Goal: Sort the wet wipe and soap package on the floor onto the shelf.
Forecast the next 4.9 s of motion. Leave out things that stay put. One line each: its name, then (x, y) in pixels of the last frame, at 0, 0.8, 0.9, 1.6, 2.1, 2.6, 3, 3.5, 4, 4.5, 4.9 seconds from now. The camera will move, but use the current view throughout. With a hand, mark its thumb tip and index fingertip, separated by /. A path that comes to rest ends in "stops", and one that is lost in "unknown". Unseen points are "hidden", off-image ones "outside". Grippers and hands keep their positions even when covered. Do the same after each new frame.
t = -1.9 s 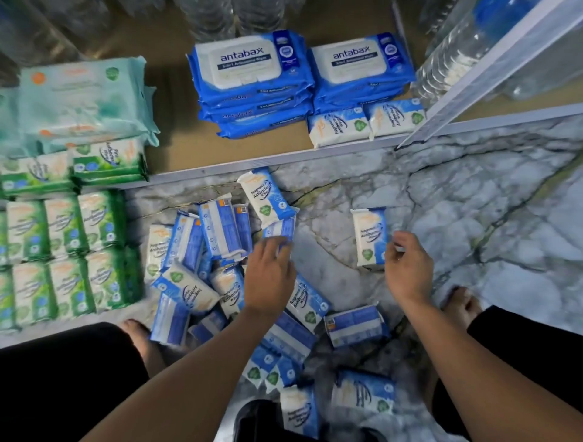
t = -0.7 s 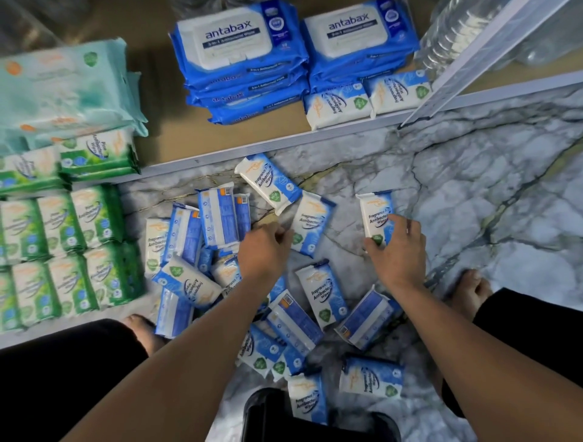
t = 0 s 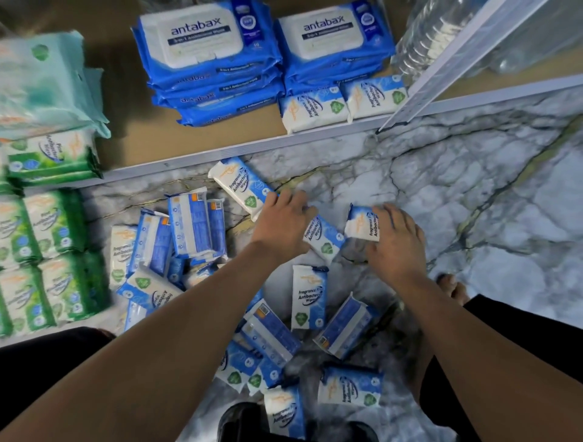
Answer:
small blue and white wipes pack: (369, 224) (347, 107) (347, 97) (377, 91) (381, 89) stops
small blue and white wipes pack: (317, 235) (255, 133) (255, 126) (259, 123) (252, 128) stops
stack of large blue Antabax wipes packs: (208, 53) (208, 53) (208, 53) (208, 53) (207, 54) (210, 55) (216, 61) stops
left hand: (308, 240)/(312, 207) (251, 155)/(237, 127) (250, 147)/(238, 121) (256, 143)/(247, 120) (186, 99)/(112, 63) (135, 41)/(112, 41) (159, 67)/(154, 67) (178, 112)/(152, 92) (228, 331)/(219, 279) (257, 378)/(269, 344) (270, 364)/(286, 331)
right hand: (374, 245)/(377, 211) (361, 130)/(343, 87) (363, 119)/(339, 77) (365, 136)/(373, 83) (275, 72)/(278, 15) (241, 64)/(263, 21) (260, 54)/(256, 13) (289, 101)/(280, 40) (326, 317)/(304, 263) (350, 399)/(336, 360) (362, 392)/(358, 362)

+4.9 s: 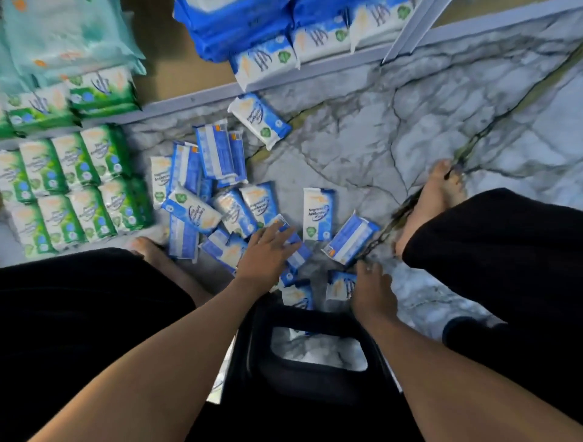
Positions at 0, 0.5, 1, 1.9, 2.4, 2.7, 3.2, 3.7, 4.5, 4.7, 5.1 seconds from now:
small blue and white wipes pack: (348, 286) (339, 234) (339, 234) (338, 230) (339, 170) (337, 72) (321, 32) stops
small blue and white wipes pack: (291, 242) (291, 226) (296, 225) (275, 198) (271, 147) (269, 72) (268, 55) (264, 54) stops
small blue and white wipes pack: (318, 214) (318, 214) (318, 214) (318, 214) (318, 214) (318, 214) (318, 214) (318, 214) (307, 184) (300, 170) (295, 167)
small blue and white wipes pack: (351, 239) (351, 239) (351, 239) (351, 239) (351, 239) (351, 239) (351, 239) (351, 239) (353, 176) (354, 177) (352, 158)
left hand: (286, 266)/(299, 241) (298, 254)/(293, 222) (301, 227)/(285, 217) (275, 212)/(269, 182) (264, 163)/(261, 132) (261, 90)/(252, 54) (256, 68)/(250, 51) (249, 92)/(245, 64) (286, 196)/(299, 183) (276, 176)/(296, 159) (289, 182)/(292, 163)
right hand: (362, 287)/(359, 267) (333, 236)/(359, 224) (331, 240)/(356, 226) (337, 248)/(348, 224) (344, 190)/(348, 158) (348, 93)/(350, 51) (344, 35)/(324, 21) (335, 62)/(315, 22) (338, 171)/(368, 160) (338, 174)/(369, 159) (357, 153)/(357, 155)

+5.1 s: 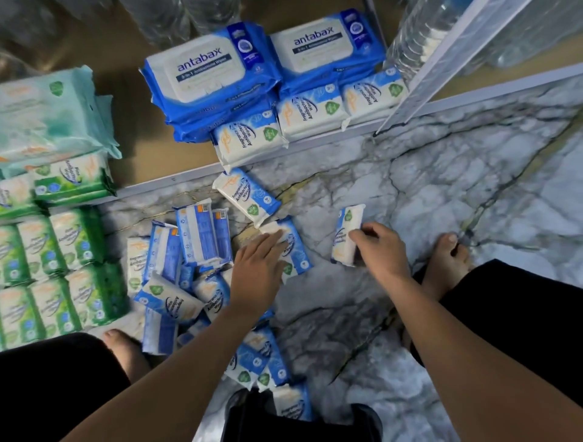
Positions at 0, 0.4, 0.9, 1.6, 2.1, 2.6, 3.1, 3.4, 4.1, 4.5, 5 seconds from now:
small blue and white wipes pack: (286, 247) (293, 241) (294, 241) (323, 241) (341, 176) (341, 169) stops
small blue and white wipes pack: (348, 235) (353, 233) (351, 242) (353, 236) (369, 170) (370, 160) (375, 163) stops
small blue and white wipes pack: (247, 196) (247, 196) (247, 196) (247, 196) (247, 196) (247, 196) (241, 194) (274, 241) (301, 269) (301, 270) (310, 263)
small blue and white wipes pack: (199, 232) (199, 232) (199, 232) (199, 232) (199, 232) (199, 232) (186, 228) (203, 253) (250, 274) (256, 262) (265, 262)
left hand: (280, 263)/(283, 242) (291, 256)/(281, 231) (289, 260)/(283, 236) (319, 262)/(313, 237) (337, 193)/(330, 172) (300, 198)/(297, 180) (221, 249)/(202, 233) (227, 269)/(217, 251) (261, 287)/(244, 262) (243, 259)/(242, 246) (271, 275)/(260, 248)
right hand: (353, 233)/(354, 233) (355, 247)/(372, 244) (355, 237)/(365, 217) (354, 254)/(359, 232) (369, 183)/(371, 164) (360, 193)/(364, 172) (260, 243)/(247, 209) (289, 284)/(281, 249) (309, 299)/(316, 271) (307, 292)/(318, 266) (309, 279)/(324, 246)

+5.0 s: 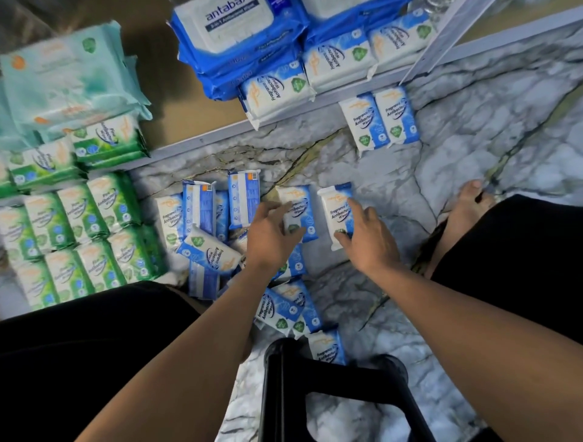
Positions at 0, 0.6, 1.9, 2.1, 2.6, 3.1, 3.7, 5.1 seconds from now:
small blue and white wipes pack: (340, 214) (340, 180) (339, 131) stops
small blue and white wipes pack: (298, 213) (308, 189) (308, 142) stops
small blue and white wipes pack: (326, 348) (326, 348) (326, 348) (327, 347) (344, 344) (347, 333) (351, 277) (393, 197)
small blue and white wipes pack: (276, 312) (276, 312) (280, 308) (280, 305) (277, 303) (278, 300) (282, 288) (358, 199)
left hand: (302, 228)/(290, 204) (311, 210)/(298, 183) (286, 295)/(272, 271) (284, 328)/(273, 301) (280, 324)/(272, 294) (281, 321)/(267, 292) (274, 312)/(274, 281) (364, 214)/(355, 184)
right hand: (339, 231)/(351, 199) (352, 207)/(344, 178) (325, 322)/(330, 304) (330, 348)/(336, 316) (341, 309)/(350, 296) (336, 330)/(348, 305) (342, 296)/(366, 272) (395, 214)/(408, 185)

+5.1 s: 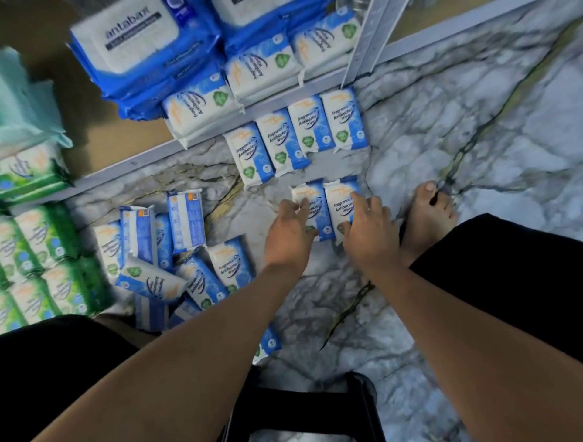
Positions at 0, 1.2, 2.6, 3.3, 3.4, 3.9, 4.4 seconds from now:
small blue and white wipes pack: (343, 206) (367, 172) stops
small blue and white wipes pack: (312, 210) (334, 181) stops
small blue and white wipes pack: (267, 344) (267, 344) (293, 281) (307, 217) (305, 203) (301, 193) (302, 198)
small blue and white wipes pack: (231, 264) (231, 264) (233, 266) (272, 228) (273, 215) (268, 205) (263, 209)
left hand: (313, 227)/(302, 195) (216, 289)/(207, 266) (226, 312)/(227, 281) (271, 252)/(267, 221) (272, 238)/(267, 206) (266, 227)/(261, 196) (205, 304)/(189, 271)
right hand: (345, 224)/(357, 193) (273, 290)/(276, 267) (295, 293)/(315, 281) (326, 247)/(311, 218) (327, 235)/(309, 205) (314, 222)/(302, 189) (252, 293)/(239, 269)

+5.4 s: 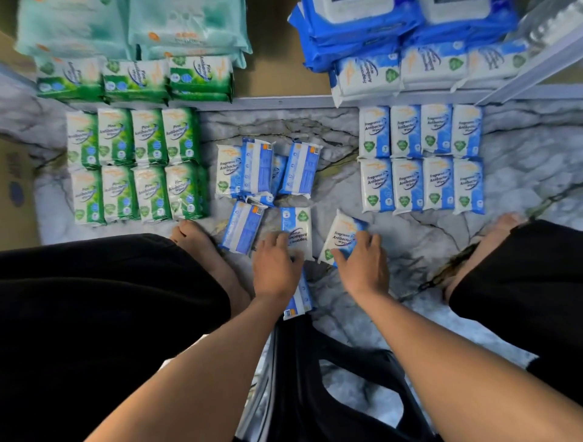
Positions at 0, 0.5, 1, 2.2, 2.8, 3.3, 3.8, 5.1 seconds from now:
small blue and white wipes pack: (342, 239) (340, 230) (358, 240) (367, 238) (484, 129) (474, 126) stops
small blue and white wipes pack: (296, 232) (300, 223) (299, 222) (324, 225) (443, 127) stops
small blue and white wipes pack: (302, 169) (302, 169) (302, 169) (302, 169) (302, 169) (302, 169) (302, 169) (318, 200)
left hand: (298, 252)/(287, 235) (306, 242)/(287, 214) (278, 241)/(292, 212) (325, 247)/(316, 207) (452, 141)/(432, 117) (435, 157)/(447, 128) (350, 179)/(351, 149) (258, 181)/(259, 187)
right hand: (336, 249)/(357, 239) (333, 253)/(348, 228) (349, 261)/(368, 237) (360, 257)/(380, 229) (476, 150)/(496, 131) (465, 162)/(471, 133) (392, 179)/(393, 154) (313, 208)/(323, 187)

